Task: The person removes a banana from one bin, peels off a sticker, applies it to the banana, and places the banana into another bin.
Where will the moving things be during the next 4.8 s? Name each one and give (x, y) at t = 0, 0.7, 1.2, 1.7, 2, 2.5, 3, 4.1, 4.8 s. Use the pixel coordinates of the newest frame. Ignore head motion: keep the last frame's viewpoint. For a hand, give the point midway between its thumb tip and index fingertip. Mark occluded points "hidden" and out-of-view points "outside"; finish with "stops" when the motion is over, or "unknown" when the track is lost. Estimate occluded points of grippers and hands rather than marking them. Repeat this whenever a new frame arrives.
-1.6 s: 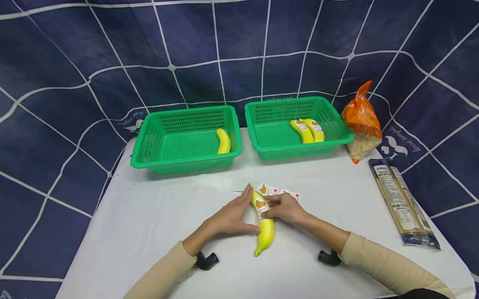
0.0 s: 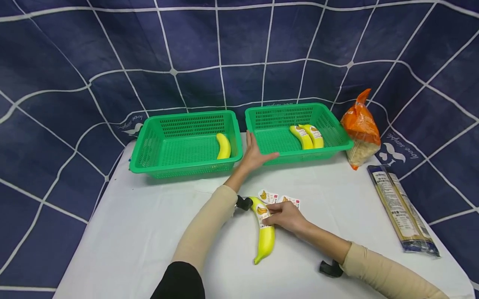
yellow banana: (266, 229) (278, 227) (302, 197) (300, 147) (294, 125) (288, 120) (288, 126) (287, 136) (288, 135)
right hand: (262, 218) (274, 216) (298, 184) (299, 136) (294, 117) (291, 113) (291, 121) (291, 138) (291, 134)

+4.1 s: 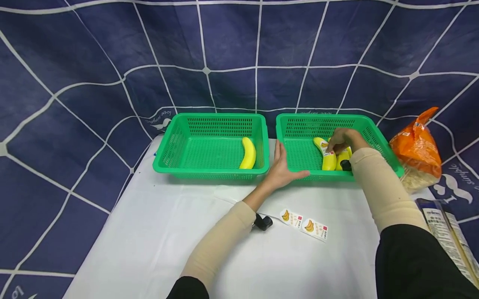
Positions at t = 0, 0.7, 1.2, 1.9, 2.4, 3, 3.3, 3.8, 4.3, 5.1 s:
right hand: (328, 151) (328, 147) (332, 144) (336, 136) (307, 143) (284, 154) (279, 162) (277, 166) (262, 157) (238, 126)

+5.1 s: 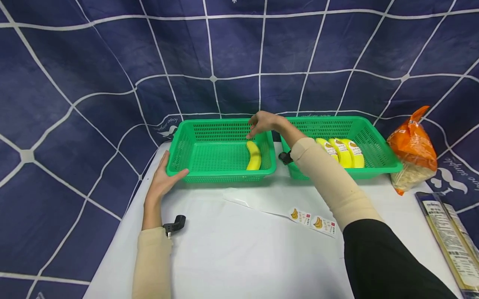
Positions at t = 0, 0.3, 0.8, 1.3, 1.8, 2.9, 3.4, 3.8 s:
yellow banana: (255, 155) (255, 155) (255, 155) (254, 156) (250, 156) (249, 151) (255, 139) hidden
right hand: (245, 130) (245, 138) (245, 140) (245, 148) (244, 150) (245, 138) (252, 127) unknown

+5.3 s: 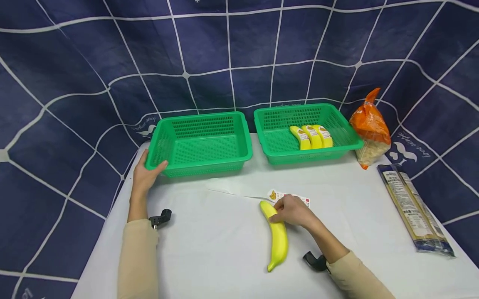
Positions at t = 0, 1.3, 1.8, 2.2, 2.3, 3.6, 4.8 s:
white sticker with banana picture: (275, 195) (275, 195) (275, 195) (275, 195) (275, 195) hidden (272, 184)
left hand: (148, 155) (152, 154) (235, 187) (254, 206) stops
right hand: (271, 219) (274, 208) (274, 203) (272, 197) (272, 196) (263, 194) (267, 181)

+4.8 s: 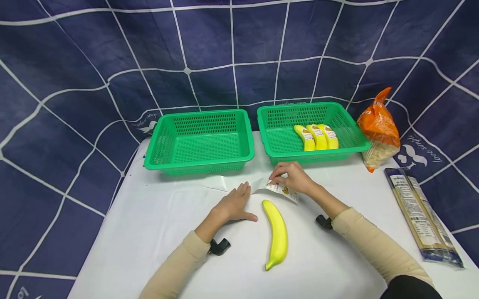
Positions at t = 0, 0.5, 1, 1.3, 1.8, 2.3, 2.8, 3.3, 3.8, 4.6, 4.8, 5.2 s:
white sticker with banana picture: (275, 186) (275, 180) (281, 166) (278, 171) (278, 191) (281, 219) (281, 222) stops
white sticker backing strip: (258, 186) (258, 185) (253, 181) (250, 181) (246, 174) (248, 166) stops
right hand: (269, 183) (274, 175) (288, 161) (285, 169) (282, 184) (281, 210) (279, 214) stops

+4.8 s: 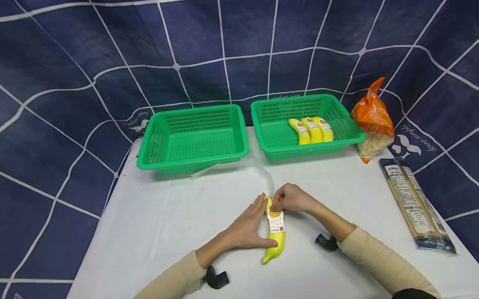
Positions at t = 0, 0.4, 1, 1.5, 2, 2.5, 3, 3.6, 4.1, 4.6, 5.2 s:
right hand: (271, 212) (273, 209) (278, 213) (282, 225) (283, 231) (283, 231) (282, 230) (276, 219) (271, 214) stops

